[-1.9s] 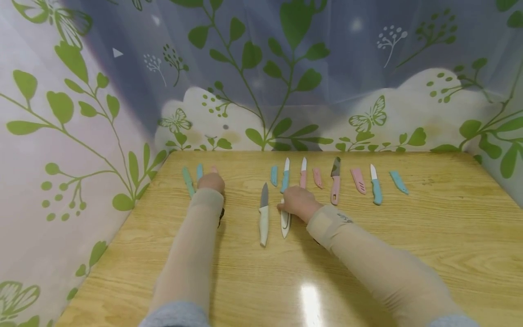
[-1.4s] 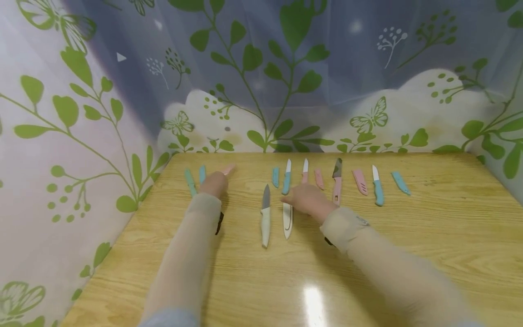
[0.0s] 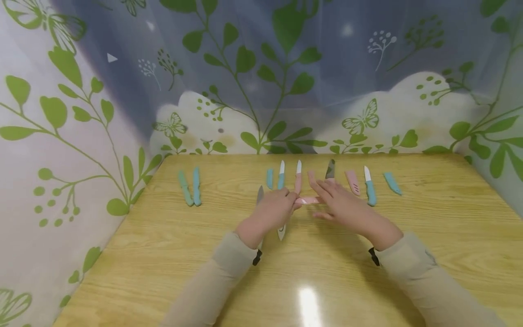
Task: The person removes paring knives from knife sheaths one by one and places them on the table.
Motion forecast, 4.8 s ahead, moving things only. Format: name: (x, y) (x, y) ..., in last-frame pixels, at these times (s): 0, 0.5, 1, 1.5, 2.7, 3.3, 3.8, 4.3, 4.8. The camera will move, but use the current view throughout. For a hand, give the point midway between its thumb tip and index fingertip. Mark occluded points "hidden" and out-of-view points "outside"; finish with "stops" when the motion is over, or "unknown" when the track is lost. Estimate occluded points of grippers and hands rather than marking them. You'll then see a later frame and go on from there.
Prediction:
pink-handled paring knife: (299, 201) (303, 206) (304, 208) (306, 208) (307, 207) (307, 208) (302, 205) stops
pink knife sheath: (312, 200) (313, 205) (314, 208) (315, 208) (317, 207) (317, 208) (323, 203) stops
left hand: (297, 199) (302, 205) (304, 207) (306, 206) (306, 208) (305, 208) (300, 206) stops
right hand: (309, 195) (308, 207) (308, 208) (309, 208) (311, 208) (312, 208) (317, 205) stops

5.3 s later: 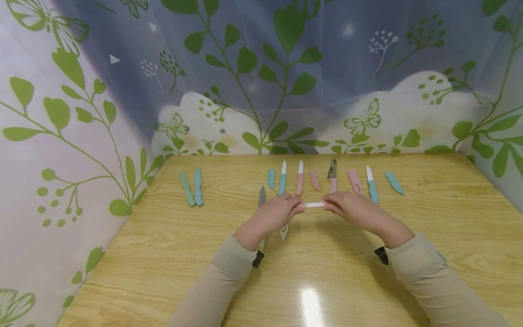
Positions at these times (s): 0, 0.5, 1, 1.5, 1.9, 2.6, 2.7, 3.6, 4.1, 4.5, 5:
pink-handled paring knife: (304, 206) (304, 206) (304, 206) (304, 207) (304, 206) (303, 206) (303, 206) (301, 206) (291, 192) (297, 195) (300, 219)
pink knife sheath: (327, 203) (327, 204) (327, 204) (328, 204) (329, 204) (330, 204) (330, 204) (331, 203) (346, 190) (331, 194) (319, 212)
left hand: (302, 206) (302, 207) (302, 207) (302, 207) (302, 207) (301, 208) (302, 208) (297, 206) (289, 197) (294, 207) (297, 224)
right hand: (320, 205) (321, 205) (321, 205) (321, 206) (321, 205) (322, 204) (322, 204) (327, 204) (337, 190) (325, 196) (318, 215)

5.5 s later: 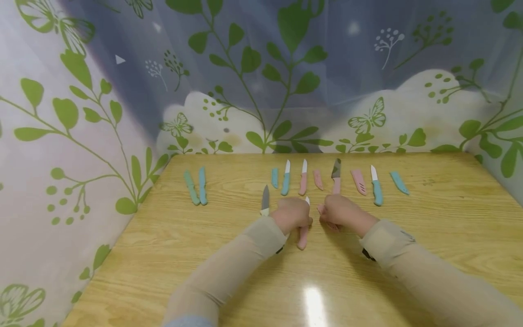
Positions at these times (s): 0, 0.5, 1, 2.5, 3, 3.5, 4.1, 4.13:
blue-handled paring knife: (203, 189) (203, 189) (203, 189) (204, 181) (212, 183) (212, 181) (252, 177) (256, 177)
blue knife sheath: (202, 174) (202, 174) (202, 174) (204, 173) (219, 174) (218, 172) (264, 166) (269, 167)
left hand: (302, 222) (303, 218) (251, 174) (211, 191) (210, 189) (211, 183) (252, 179) (255, 179)
right hand: (323, 219) (324, 220) (323, 220) (323, 220) (322, 220) (322, 199) (328, 191) (328, 191)

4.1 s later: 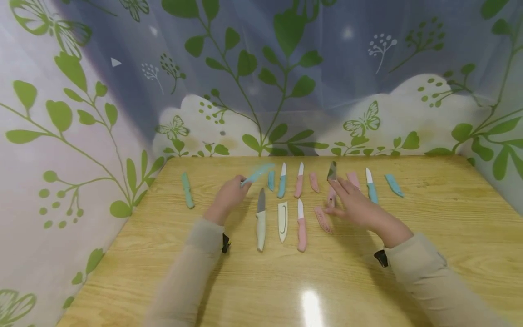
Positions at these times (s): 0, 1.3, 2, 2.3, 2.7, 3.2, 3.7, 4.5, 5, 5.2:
blue-handled paring knife: (252, 179) (305, 210) (308, 214) stops
blue knife sheath: (265, 169) (314, 210) (320, 213) stops
left hand: (251, 182) (302, 211) stops
right hand: (324, 193) (308, 211) (312, 214) stops

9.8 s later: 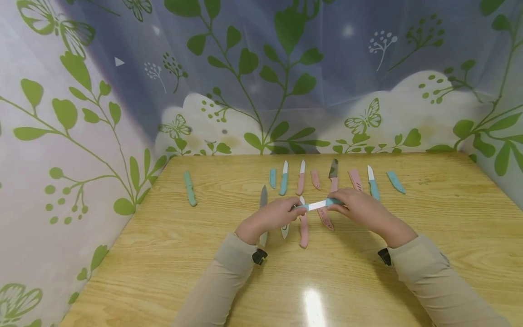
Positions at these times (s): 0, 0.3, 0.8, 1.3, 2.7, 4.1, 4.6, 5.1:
blue-handled paring knife: (307, 207) (308, 207) (308, 207) (308, 207) (312, 205) (350, 213) (348, 220) (347, 219)
blue knife sheath: (333, 203) (333, 201) (333, 201) (335, 201) (360, 192) (371, 218) stops
left hand: (302, 210) (302, 210) (302, 210) (302, 209) (305, 210) (342, 214) (343, 219) (342, 214)
right hand: (325, 204) (325, 204) (325, 203) (327, 203) (352, 192) (359, 212) stops

